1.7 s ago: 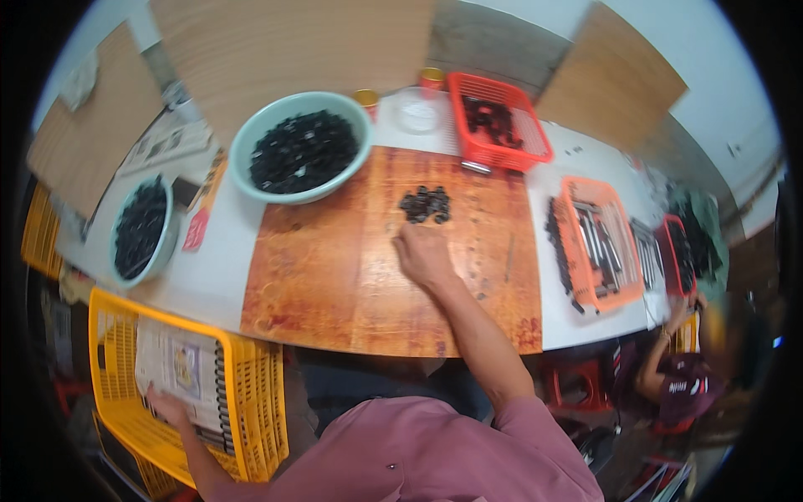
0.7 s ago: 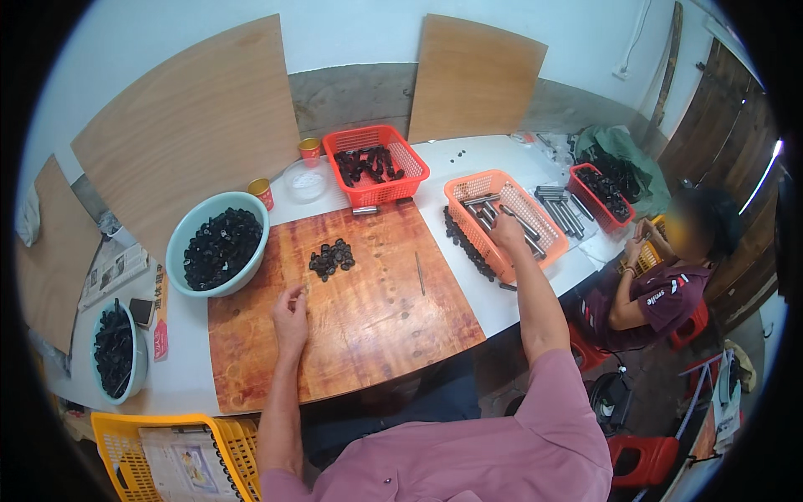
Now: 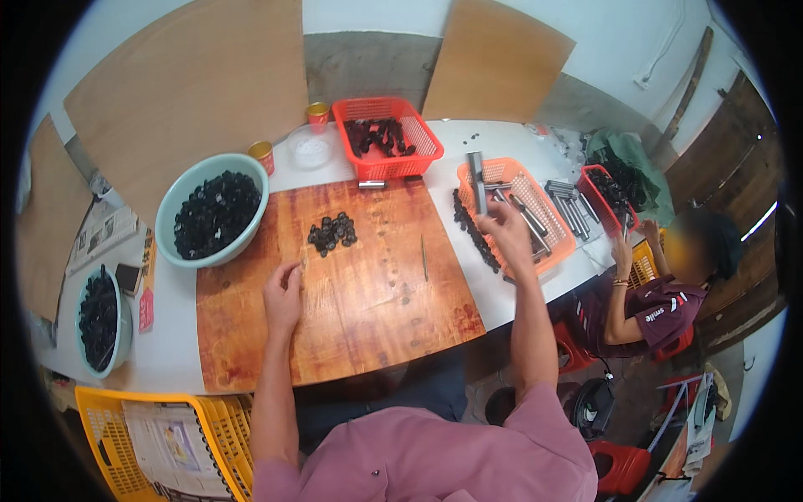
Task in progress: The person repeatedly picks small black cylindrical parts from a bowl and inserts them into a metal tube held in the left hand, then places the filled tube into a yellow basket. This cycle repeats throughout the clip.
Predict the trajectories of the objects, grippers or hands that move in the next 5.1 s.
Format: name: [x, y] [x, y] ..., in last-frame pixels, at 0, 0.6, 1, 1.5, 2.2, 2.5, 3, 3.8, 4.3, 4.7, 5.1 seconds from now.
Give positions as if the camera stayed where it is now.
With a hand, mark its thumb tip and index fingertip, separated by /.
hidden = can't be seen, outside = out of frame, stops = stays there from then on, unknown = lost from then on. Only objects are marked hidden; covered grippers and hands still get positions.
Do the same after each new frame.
silver metal tube with side hole: [478, 183] [329, 272] [330, 278] [320, 278] [323, 276] [323, 277] [324, 278] [332, 282] stops
small black oval button cap: hidden hidden hidden hidden [355, 256] [359, 265] [361, 265] [329, 266] [353, 257] [347, 265] [330, 265]
left hand: [298, 269]/[302, 264] [322, 272]/[328, 259] [321, 274]/[326, 259] [310, 272]/[317, 258] [311, 268]/[317, 255] [314, 268]/[319, 254] [314, 268]/[318, 256] [323, 273]/[328, 255] stops
right hand: [479, 218]/[482, 213] [343, 303]/[350, 294] [344, 303]/[349, 297] [348, 300]/[350, 295] [355, 255]/[357, 248] [360, 263]/[363, 258] [361, 269]/[364, 259] [336, 271]/[334, 258] [356, 263]/[357, 251] [351, 270]/[352, 257] [336, 272]/[335, 258]

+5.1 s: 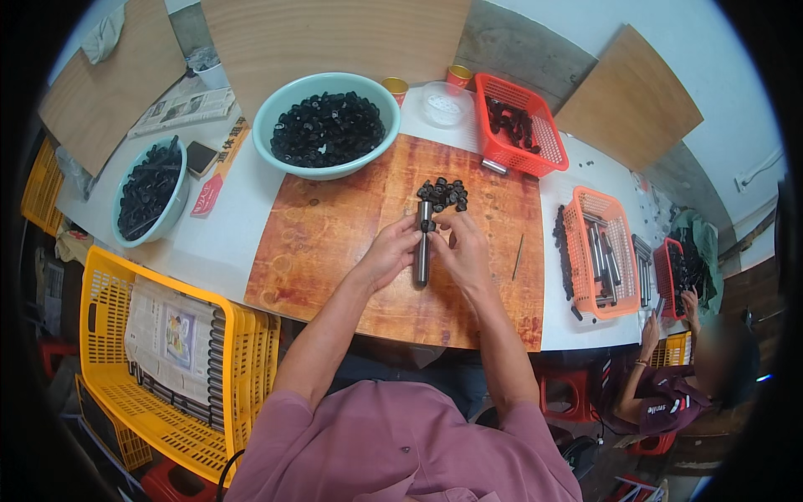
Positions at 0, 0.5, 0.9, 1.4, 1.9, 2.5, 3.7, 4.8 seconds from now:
silver metal tube with side hole: [423, 243] [422, 245] [412, 245] [408, 248] [413, 252] [424, 249] [414, 260] [417, 257]
left hand: [420, 230]/[429, 216] [421, 233]/[430, 215] [417, 224]/[426, 219] [410, 220]/[425, 224] [419, 234]/[428, 231] [429, 256]/[437, 233] [431, 267]/[439, 251] [429, 267]/[432, 253]
right hand: [434, 235]/[439, 221] [433, 236]/[434, 224] [423, 239]/[426, 225] [433, 243]/[436, 234] [444, 234]/[441, 231] [453, 232]/[447, 231] [442, 220]/[445, 222] [441, 218]/[448, 222]

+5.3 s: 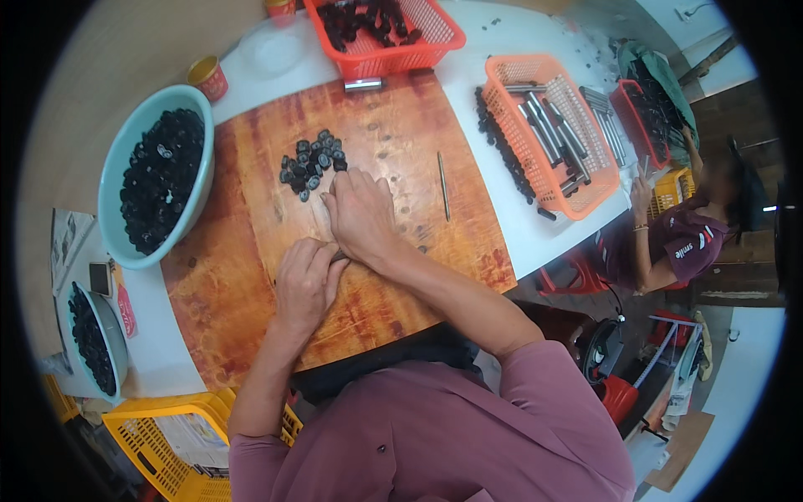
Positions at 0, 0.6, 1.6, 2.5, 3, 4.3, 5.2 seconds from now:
silver metal tube with side hole: [324, 262] [316, 259] [311, 238] [302, 265] [305, 267] [303, 261] [311, 265]
left hand: [343, 262]/[336, 251] [340, 253]/[330, 242] [328, 235]/[319, 217] [291, 231]/[311, 232] [298, 235]/[315, 234] [279, 234]/[304, 227] [320, 259]/[299, 224]
right hand: [328, 198]/[339, 193] [315, 190]/[330, 180] [345, 159]/[345, 171] [337, 166]/[339, 180] stops

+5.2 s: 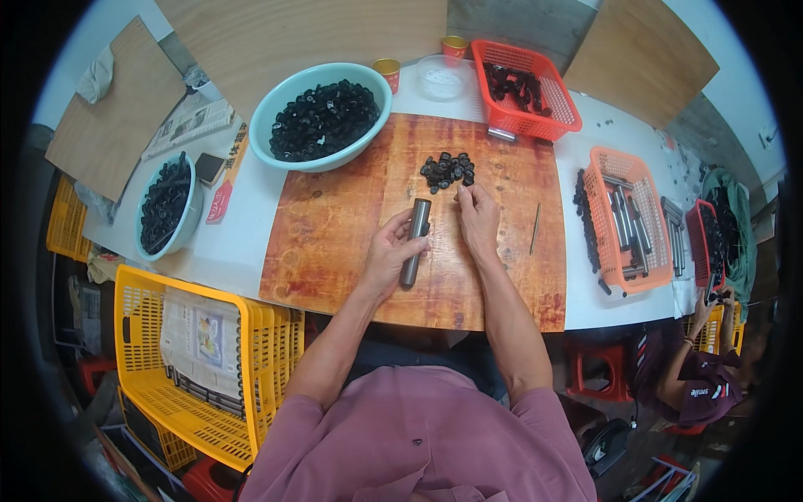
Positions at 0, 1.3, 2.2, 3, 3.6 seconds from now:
small black oval button cap: hidden [460, 223] [465, 224] [425, 225] hidden
left hand: [426, 240]/[420, 211] [402, 221]/[415, 210] [405, 223]/[420, 215] [414, 228]/[427, 210] [413, 223]/[427, 217]
right hand: [462, 187]/[461, 198] [460, 227]/[462, 217] [467, 229]/[472, 218] [428, 234]/[434, 221] [424, 244]/[421, 223]

